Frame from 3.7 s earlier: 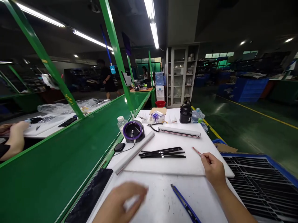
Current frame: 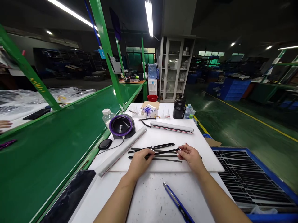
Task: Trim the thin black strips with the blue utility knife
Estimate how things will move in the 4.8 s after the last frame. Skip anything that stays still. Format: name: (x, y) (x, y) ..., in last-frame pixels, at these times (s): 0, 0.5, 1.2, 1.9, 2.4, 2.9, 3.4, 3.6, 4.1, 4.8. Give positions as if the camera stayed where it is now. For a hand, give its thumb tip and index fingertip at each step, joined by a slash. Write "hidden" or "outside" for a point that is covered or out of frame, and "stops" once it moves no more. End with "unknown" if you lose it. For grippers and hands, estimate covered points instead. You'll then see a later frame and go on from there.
thin black strip: (161, 152) (159, 152) (168, 157) (167, 156) (167, 155) (164, 155) (163, 154) (166, 156) (167, 160) (164, 155)
left hand: (152, 155)/(154, 155) (151, 153)/(153, 153) (165, 161)/(170, 162) (164, 161)/(168, 162) (163, 161)/(167, 162) (161, 159)/(165, 161) (159, 158)/(162, 160) (162, 158)/(163, 160) (164, 162)/(157, 162) (159, 157)/(159, 158)
right hand: (178, 150)/(179, 149) (178, 150)/(179, 150) (169, 158)/(168, 164) (172, 155)/(172, 163) (184, 148)/(180, 160) (186, 145)/(188, 155) (192, 146)/(188, 151) (192, 144)/(191, 143) (190, 146)/(186, 141) (189, 147)/(187, 141)

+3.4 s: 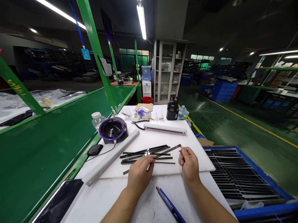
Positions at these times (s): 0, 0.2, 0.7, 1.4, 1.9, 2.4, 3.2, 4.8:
thin black strip: (156, 157) (159, 159) (159, 164) (157, 158) (156, 158) (153, 156) (154, 156) hidden
left hand: (152, 162)/(155, 163) (154, 162)/(156, 163) (156, 166)/(150, 166) (152, 161)/(152, 162) (150, 162)/(151, 163) (147, 160)/(150, 162) (149, 161)/(152, 160) unknown
right hand: (184, 147)/(181, 153) (184, 145)/(183, 145) (182, 148)/(178, 143) (181, 149)/(179, 143) (180, 148)/(179, 146) (178, 148)/(177, 149) (181, 148)/(180, 145) (174, 211)/(170, 190)

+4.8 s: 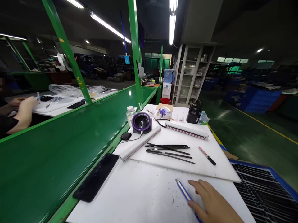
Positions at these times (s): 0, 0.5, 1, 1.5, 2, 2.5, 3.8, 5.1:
blue utility knife: (188, 199) outside outside outside outside outside hidden outside
right hand: (193, 200)/(189, 183) outside outside outside outside outside outside outside

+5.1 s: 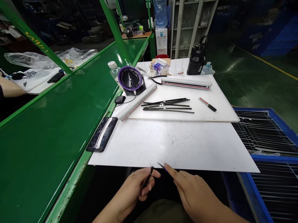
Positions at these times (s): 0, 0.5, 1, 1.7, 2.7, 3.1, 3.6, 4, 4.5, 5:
thin black strip: (149, 177) (155, 169) stops
blue utility knife: (166, 170) hidden hidden hidden hidden hidden hidden hidden hidden (178, 178)
left hand: (151, 168)/(157, 176) (157, 168)/(155, 179) (157, 168)/(153, 182) (156, 168)/(154, 181) stops
right hand: (180, 183)/(165, 165) (178, 189)/(161, 169) (179, 193)/(161, 169) (178, 194)/(162, 170) (181, 196)/(162, 171) (180, 192)/(162, 169) (180, 188)/(163, 169) (182, 192)/(163, 170) (180, 187)/(164, 169) (184, 194)/(163, 170)

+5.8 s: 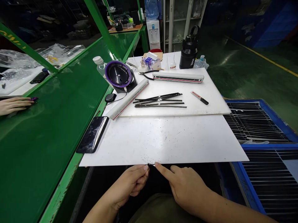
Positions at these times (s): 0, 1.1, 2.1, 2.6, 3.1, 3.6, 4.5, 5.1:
thin black strip: (149, 165) (136, 167) (138, 171) (146, 165) (152, 160) (153, 166) (161, 172) (175, 131)
blue utility knife: hidden (163, 166) (158, 163) (174, 135) (172, 141) (172, 147) stops
left hand: (149, 166)/(146, 177) (138, 156)/(148, 162) (142, 161)/(143, 172) (148, 152)/(159, 160) (150, 147)/(167, 153) (154, 150)/(170, 149) (162, 143)/(173, 146) (104, 115)/(104, 105)
right hand: (175, 183)/(156, 165) (170, 173)/(158, 155) (170, 176)/(156, 158) (181, 144)/(174, 130) (175, 143)/(166, 135) (179, 153)/(165, 146) (180, 139)/(176, 131) (227, 112)/(225, 109)

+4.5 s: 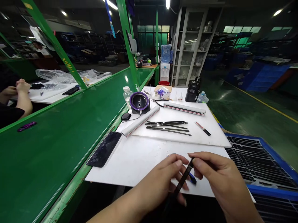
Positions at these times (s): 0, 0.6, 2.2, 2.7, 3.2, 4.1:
thin black strip: (179, 187) (186, 155) (169, 139) (168, 154) (156, 156) hidden
white model train body with red stripe: (141, 121) (141, 119) (172, 141) (166, 155) (156, 156) (172, 149)
left hand: (180, 162)/(188, 167) (126, 131)/(126, 123) (139, 156)/(144, 148) (132, 167)/(138, 158) unknown
right hand: (195, 160)/(191, 154) (228, 145)/(227, 142) (195, 131)/(201, 125) (175, 144)/(178, 132) (195, 132)/(195, 126) (207, 130)/(200, 123)

